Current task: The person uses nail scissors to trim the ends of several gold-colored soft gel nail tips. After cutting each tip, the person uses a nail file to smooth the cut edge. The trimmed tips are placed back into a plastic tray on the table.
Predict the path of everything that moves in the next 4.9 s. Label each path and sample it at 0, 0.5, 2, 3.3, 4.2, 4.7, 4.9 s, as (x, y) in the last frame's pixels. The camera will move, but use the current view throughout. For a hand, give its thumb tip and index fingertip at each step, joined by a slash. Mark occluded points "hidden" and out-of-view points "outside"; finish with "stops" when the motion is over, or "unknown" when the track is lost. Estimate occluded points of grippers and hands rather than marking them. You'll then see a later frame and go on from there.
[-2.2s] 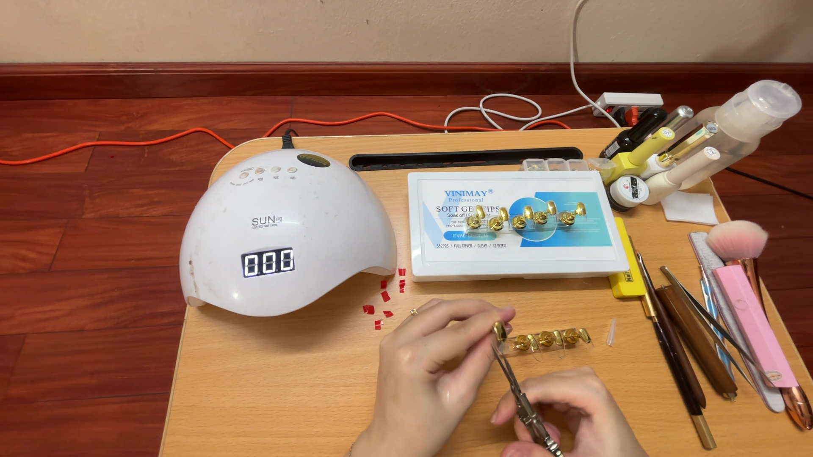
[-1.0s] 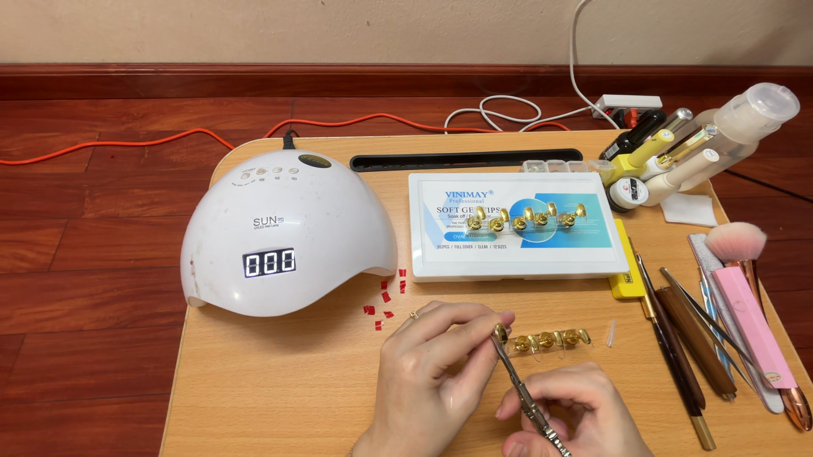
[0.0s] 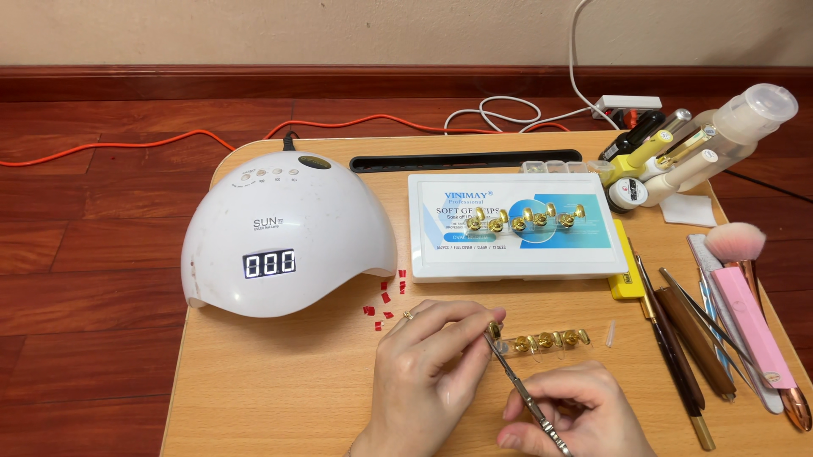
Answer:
ornate metal nail scissors: (527, 399) (529, 401) (659, 362) (610, 370) (591, 390) (582, 386) (582, 387)
gold nail tip on stand: (493, 331) (495, 332) (503, 344) hidden hidden hidden hidden
gold nail tip on stand: (523, 343) (523, 343) (523, 343) (526, 326) (542, 327) stops
left hand: (484, 329)/(499, 316) (484, 329)/(501, 317) (516, 359)/(512, 314) (511, 326)/(508, 328) (529, 325)/(552, 314) (522, 328)/(550, 311) (524, 329)/(551, 315)
right hand: (488, 438)/(513, 430) (490, 436)/(514, 431) (612, 379)/(616, 346) (573, 390)/(576, 362) (594, 446)/(566, 404) (561, 437)/(552, 398) (560, 436)/(553, 399)

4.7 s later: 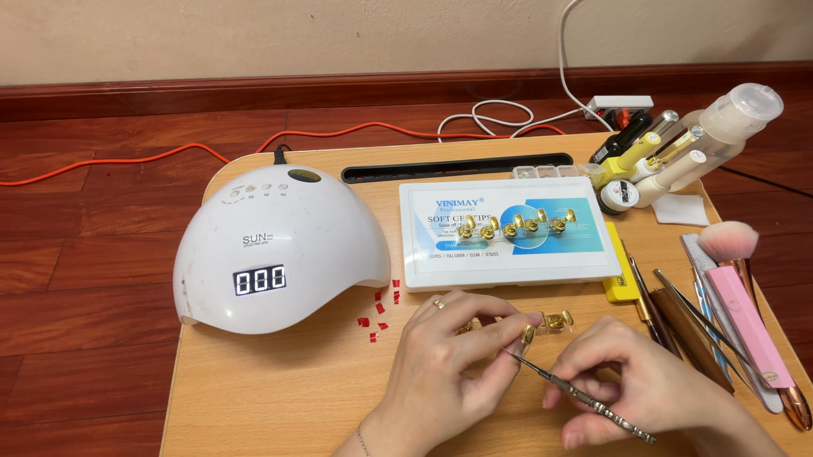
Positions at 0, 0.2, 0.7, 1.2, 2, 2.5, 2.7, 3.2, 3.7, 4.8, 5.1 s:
ornate metal nail scissors: (578, 394) (578, 394) (578, 392) (576, 392) (580, 410) (529, 393) (530, 392) (519, 396) stops
gold nail tip on stand: (527, 335) (528, 337) (526, 337) (524, 336) (520, 328) (511, 327) (511, 329) (506, 329) (503, 329) stops
left hand: (514, 338)/(540, 320) (515, 339)/(541, 324) (513, 339)/(538, 328) (514, 338)/(534, 327) (511, 326)/(529, 319) (501, 320)/(515, 313) (502, 323)/(516, 315) (499, 329)/(515, 316) (495, 328)/(511, 321) (491, 324)/(505, 316) (491, 326)/(505, 315)
right hand: (558, 446)/(549, 406) (557, 445)/(550, 406) (559, 445)/(553, 410) (564, 447)/(555, 409) outside/(546, 420) (497, 426)/(497, 416) (499, 432)/(499, 419) (483, 429)/(487, 411) (484, 430)/(487, 413) (481, 419)/(496, 421) (479, 413)/(497, 417)

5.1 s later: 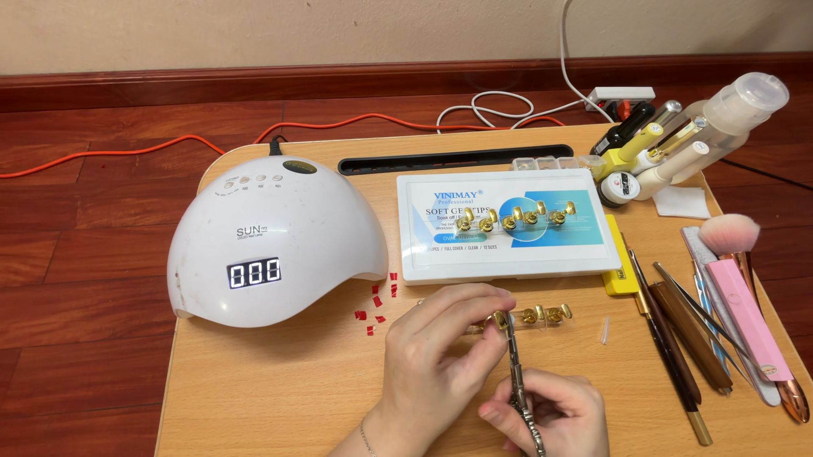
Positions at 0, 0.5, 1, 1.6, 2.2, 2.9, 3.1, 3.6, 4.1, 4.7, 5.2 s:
ornate metal nail scissors: (518, 386) (529, 399) (535, 394) (538, 393) (541, 392) (540, 390) (541, 390) (550, 384) (523, 390) stops
left hand: (491, 318)/(505, 307) (495, 312)/(511, 283) (502, 321)/(520, 300) (502, 320)/(520, 301) (502, 320)/(517, 303) (498, 319)/(513, 299) (498, 319)/(515, 300) (490, 314)/(509, 297) (496, 320)/(514, 309) (492, 317)/(506, 309) (490, 316)/(504, 308)
right hand: (478, 405)/(496, 409) (492, 438)/(503, 422) (500, 430)/(508, 416) (501, 430)/(516, 414) (502, 423)/(523, 413) (500, 419)/(523, 416) (501, 420)/(521, 414) (524, 416)/(519, 404) (504, 437)/(491, 416) (487, 420)/(501, 415) (484, 414)/(501, 417)

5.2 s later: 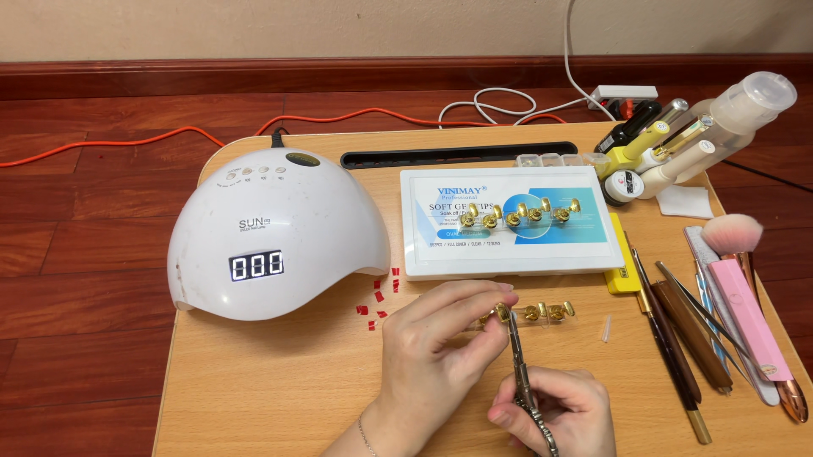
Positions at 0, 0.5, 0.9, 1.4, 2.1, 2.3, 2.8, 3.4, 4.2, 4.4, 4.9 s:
ornate metal nail scissors: (523, 383) (573, 375) (649, 372) (631, 369) (609, 365) (610, 367) (575, 399) (582, 379) (583, 374) (583, 374) (576, 372)
gold nail tip on stand: (532, 311) (532, 311) (532, 311) (532, 311) (545, 307) (549, 306) (530, 302) (540, 315) (537, 315) (537, 315) (524, 301)
left hand: (495, 312)/(510, 304) (501, 309)/(514, 283) (513, 324)/(529, 308) (519, 333)/(525, 291) (531, 315)/(529, 310) (541, 314)/(551, 302) (519, 305)/(536, 287) (525, 319)/(546, 300) (522, 320)/(543, 301) (523, 320)/(542, 302) (514, 303)/(525, 291)
right hand: (486, 409)/(502, 413) (535, 383)/(535, 372) (607, 368)/(608, 364) (591, 367)/(596, 360) (572, 364)/(580, 358) (571, 367)/(579, 359) (550, 440)/(546, 411) (557, 427)/(548, 394) (554, 420)/(559, 393) (553, 417)/(564, 395) (547, 414)/(543, 388)

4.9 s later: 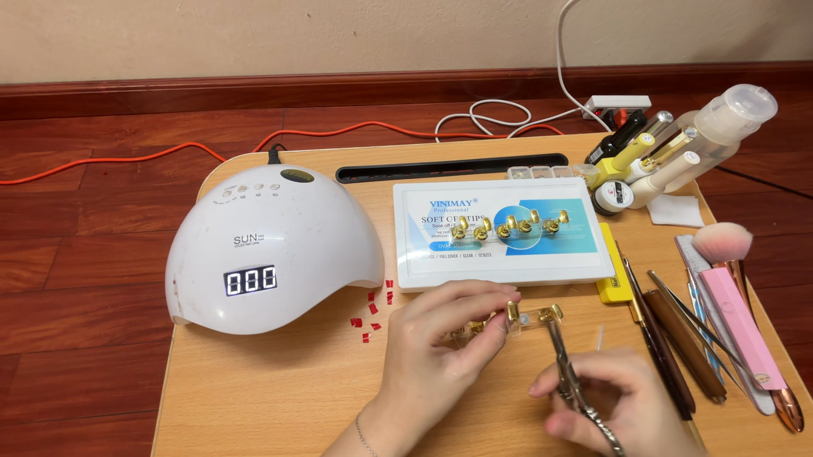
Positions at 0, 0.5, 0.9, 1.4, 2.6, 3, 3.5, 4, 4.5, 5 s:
ornate metal nail scissors: (569, 381) (521, 385) (521, 386) (521, 386) (525, 385) (527, 386) (532, 392) stops
right hand: (540, 424)/(537, 397) (486, 416)/(487, 409) (489, 418)/(487, 408) (489, 418)/(488, 408) (488, 412)/(501, 416) (500, 418)/(497, 408) (500, 430)/(503, 411) (502, 429)/(510, 413) stops

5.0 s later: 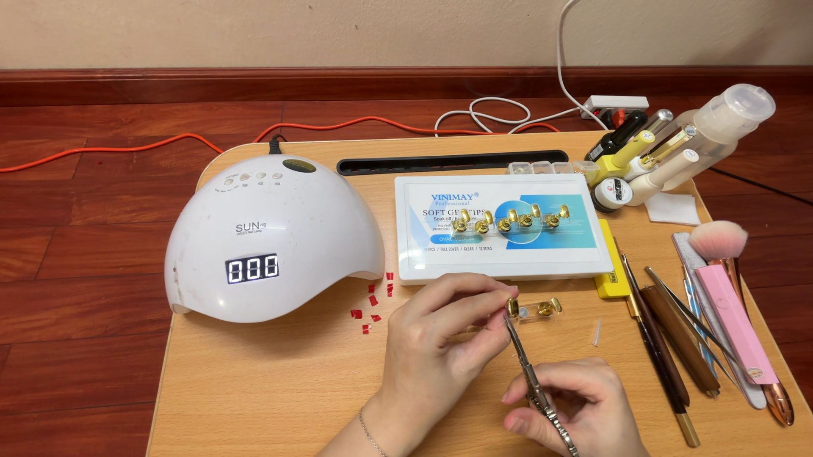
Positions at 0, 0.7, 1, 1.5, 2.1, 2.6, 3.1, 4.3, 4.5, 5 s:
ornate metal nail scissors: (535, 385) (536, 383) (534, 383) (598, 379) (638, 356) (635, 354) (622, 357) (594, 351) (593, 354) (596, 360)
gold nail tip on stand: (512, 307) (510, 306) (509, 306) (517, 305) (536, 312) hidden hidden hidden hidden hidden
gold nail tip on stand: (549, 307) (549, 307) (549, 307) (549, 307) (549, 307) (549, 307) hidden (558, 278) (561, 290) (563, 296)
left hand: (504, 308)/(511, 294) (504, 307)/(508, 294) (503, 308)/(507, 295) (511, 311)/(519, 300) (518, 313)/(522, 321) (532, 323)/(524, 316) (523, 311)/(535, 313) (550, 282)/(563, 273) (549, 293)/(563, 290) (547, 301)/(569, 293)
right hand: (499, 421)/(512, 405) (494, 414)/(519, 411) (493, 412)/(516, 411) (546, 397)/(557, 359) (596, 356)/(604, 338) (592, 357)/(601, 339) (580, 362)/(589, 344) (581, 397)/(553, 361) (583, 406)/(553, 366) (587, 411)/(556, 372)

